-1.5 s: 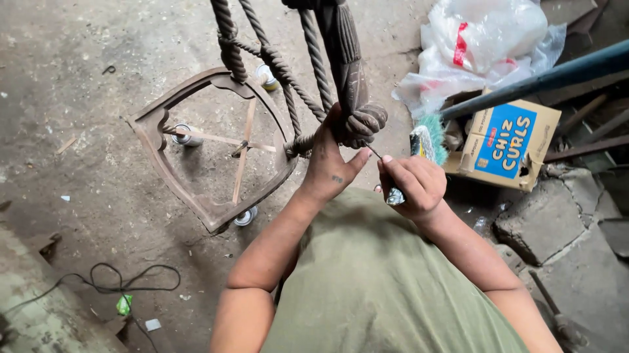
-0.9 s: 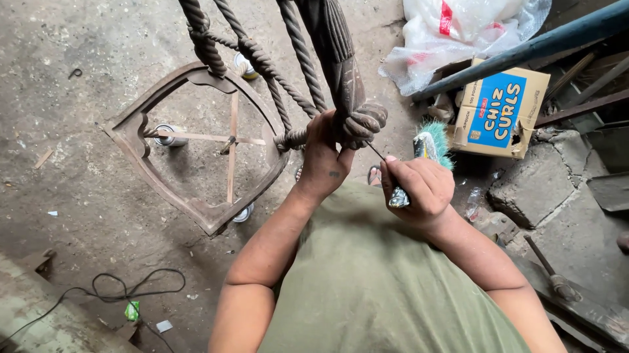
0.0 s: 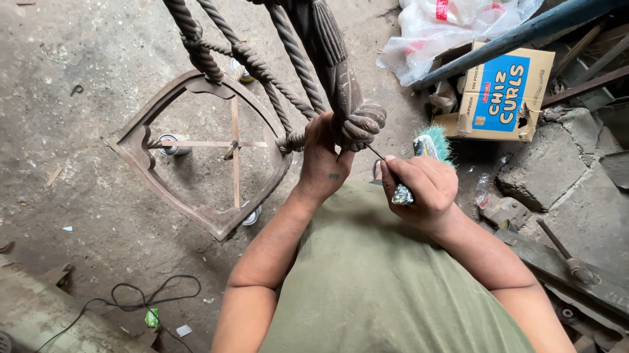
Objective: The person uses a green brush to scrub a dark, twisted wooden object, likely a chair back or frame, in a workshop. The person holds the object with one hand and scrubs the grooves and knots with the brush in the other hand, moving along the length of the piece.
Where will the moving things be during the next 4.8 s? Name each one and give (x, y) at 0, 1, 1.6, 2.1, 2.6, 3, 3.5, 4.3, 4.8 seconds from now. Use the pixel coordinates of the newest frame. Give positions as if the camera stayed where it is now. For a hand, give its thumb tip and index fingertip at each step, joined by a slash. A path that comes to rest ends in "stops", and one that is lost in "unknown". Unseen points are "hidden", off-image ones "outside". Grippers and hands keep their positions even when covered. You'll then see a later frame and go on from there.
green-bristled paintbrush: (423, 157) (423, 164) (405, 167) (402, 168) (403, 169) (408, 172) (415, 177) (384, 186) (384, 165)
thin metal pick: (377, 154) (385, 154) (363, 158) (362, 158) (360, 157) (362, 159) (376, 164) (345, 185) (319, 154)
left hand: (354, 138)/(346, 123) (352, 139)/(345, 124) (350, 140)/(343, 130) (348, 138)/(340, 134) (349, 138)/(339, 135) (349, 138)/(339, 133) (347, 139)/(337, 136) (342, 187)/(345, 181) (320, 165)/(313, 165)
right hand: (386, 163)/(388, 162) (392, 166)/(392, 165) (368, 170)/(368, 170) (369, 170)/(368, 170) (366, 170)/(366, 172) (366, 183)/(367, 173) (384, 177)/(382, 178) (354, 193)/(353, 190) (361, 148)/(375, 118)

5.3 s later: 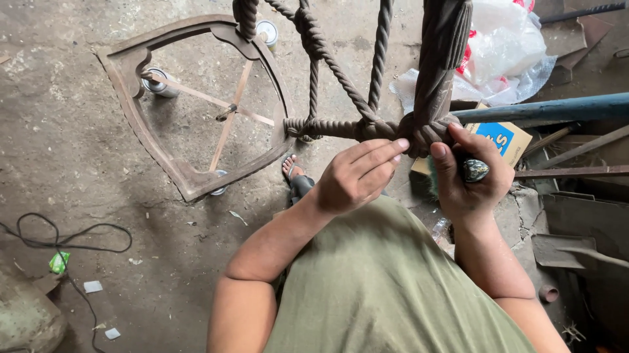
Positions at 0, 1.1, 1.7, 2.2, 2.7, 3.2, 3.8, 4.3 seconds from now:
green-bristled paintbrush: (458, 175) (466, 168) (472, 166) (473, 165) (478, 158) (549, 204) (470, 246) (464, 264)
thin metal pick: (407, 149) (408, 161) (411, 161) (415, 166) (432, 164) (384, 160) (364, 141) (351, 108)
left hand: (399, 159)/(393, 164) (409, 177)/(408, 181) (408, 172)/(408, 177) (413, 175)/(414, 182) (432, 176)/(432, 178) (382, 173)/(382, 174) (358, 147)/(358, 148) (343, 112)/(343, 110)
right hand: (440, 145)/(456, 131) (437, 142)/(455, 126) (439, 143)/(455, 126) (439, 144)/(456, 127) (442, 143)/(456, 122) (552, 217)/(546, 199) (454, 254)/(448, 243) (428, 240)/(440, 251)

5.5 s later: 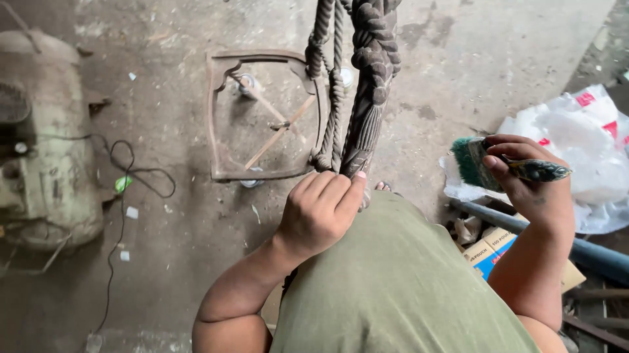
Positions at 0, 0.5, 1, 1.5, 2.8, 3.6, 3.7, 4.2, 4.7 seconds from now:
green-bristled paintbrush: (501, 166) (502, 149) (490, 158) (474, 162) (538, 140) (505, 209) (501, 227) (504, 245) (384, 205)
thin metal pick: (363, 171) hidden hidden hidden (313, 169) (321, 179) (311, 185) (327, 173) hidden
left hand: (357, 173)/(357, 185) (366, 175)/(363, 190) (380, 163)/(378, 177) (363, 185)/(353, 205) (305, 175)/(303, 174) (311, 186)/(308, 187) (306, 192)/(301, 191) (318, 181)/(316, 179) (300, 190)/(300, 186)
right hand: (487, 159)/(489, 155) (486, 145)/(489, 141) (476, 156)/(478, 148) (462, 161)/(464, 155) (509, 192)/(515, 185) (508, 260)/(515, 251) (512, 279)/(520, 255) (516, 299)/(531, 286) (415, 293)/(415, 269)

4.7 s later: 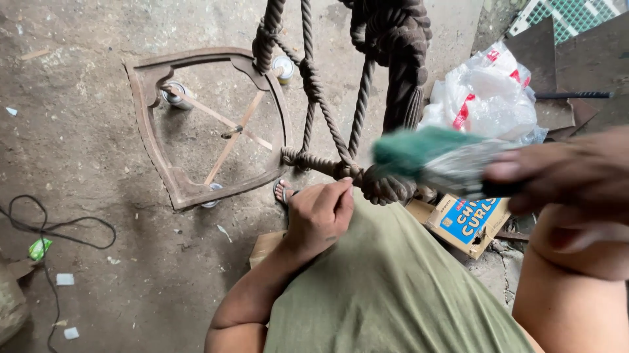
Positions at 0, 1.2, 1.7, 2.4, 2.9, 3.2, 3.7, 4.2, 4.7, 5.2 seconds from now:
green-bristled paintbrush: (482, 175) (478, 130) (442, 143) (435, 143) (425, 143) (426, 147) (454, 147) (517, 160) (510, 102) (473, 146)
thin metal pick: hidden (466, 160) (412, 158) (405, 155) (399, 156) (398, 161) (464, 188) (423, 204) (428, 231) (417, 196)
left hand: (348, 187)/(348, 182) (480, 161)/(477, 167) (433, 171)/(406, 164) (423, 166)/(399, 156) (423, 167)/(400, 157) (423, 169)/(402, 158) (460, 188)/(449, 184) (438, 208)/(430, 194) (445, 224)/(437, 210) (456, 192)/(444, 186)
right hand: (562, 250)/(551, 227) (459, 167)/(456, 158) (422, 153)/(416, 145) (412, 150)/(408, 141) (405, 151)/(403, 142) (401, 164)/(401, 155) (460, 153)/(429, 150) (539, 178)/(540, 179) (511, 119)/(511, 127) (456, 166)/(453, 159)

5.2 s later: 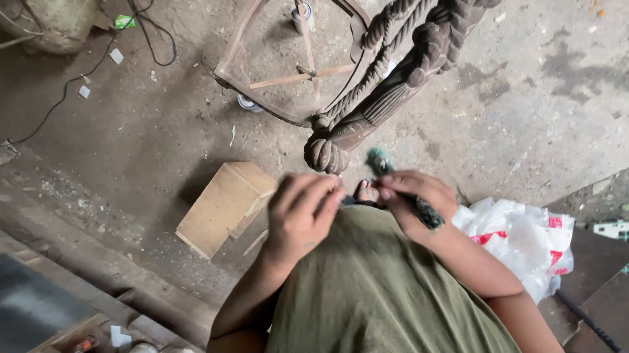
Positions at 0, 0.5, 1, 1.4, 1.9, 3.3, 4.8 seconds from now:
green-bristled paintbrush: (401, 188) (376, 174) (376, 186) (371, 176) (372, 169) (406, 164) (360, 201)
thin metal pick: (322, 172) (344, 153) (353, 172) (345, 170) (342, 160) (358, 160) (339, 171)
left hand: (347, 194)/(341, 179) (327, 157)/(324, 138) (330, 155)/(326, 137) (331, 153)/(327, 135) (331, 155)/(326, 136) (325, 170)/(323, 155) (317, 169)/(319, 145)
right hand: (376, 191)/(378, 183) (350, 166)/(349, 155) (353, 206)/(351, 187) (347, 189)/(342, 182) (349, 175)/(344, 166) (369, 165)/(369, 164) (336, 187)/(337, 184)

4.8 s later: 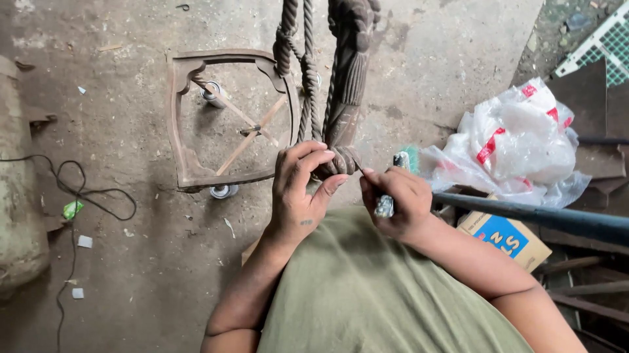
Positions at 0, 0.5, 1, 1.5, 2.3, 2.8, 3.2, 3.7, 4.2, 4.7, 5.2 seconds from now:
green-bristled paintbrush: (397, 176) (389, 186) (399, 183) (408, 170) (412, 143) (415, 133) (404, 201) (384, 200) (407, 193) (412, 171) (394, 202)
thin metal pick: (359, 167) (358, 176) (359, 177) (371, 179) (366, 160) (359, 181) (354, 195) (348, 189) (363, 175) (349, 178) (338, 189)
left hand: (346, 175)/(332, 154) (345, 180)/(335, 159) (343, 179)/(333, 157) (339, 177)/(326, 157) (340, 175)/(323, 152) (335, 175)/(317, 151) (332, 177)/(314, 152) (333, 181)/(315, 152) (332, 180)/(314, 152) (330, 175)/(308, 146) (334, 191)/(314, 163)
right hand: (367, 182)/(366, 179) (361, 186)/(363, 186) (366, 186)/(366, 186) (379, 187)/(378, 184) (380, 176)/(377, 167) (360, 163)/(362, 148) (376, 220)/(358, 202) (356, 204)/(354, 199) (376, 188)/(374, 177) (367, 202)/(358, 185) (341, 213)/(346, 205)

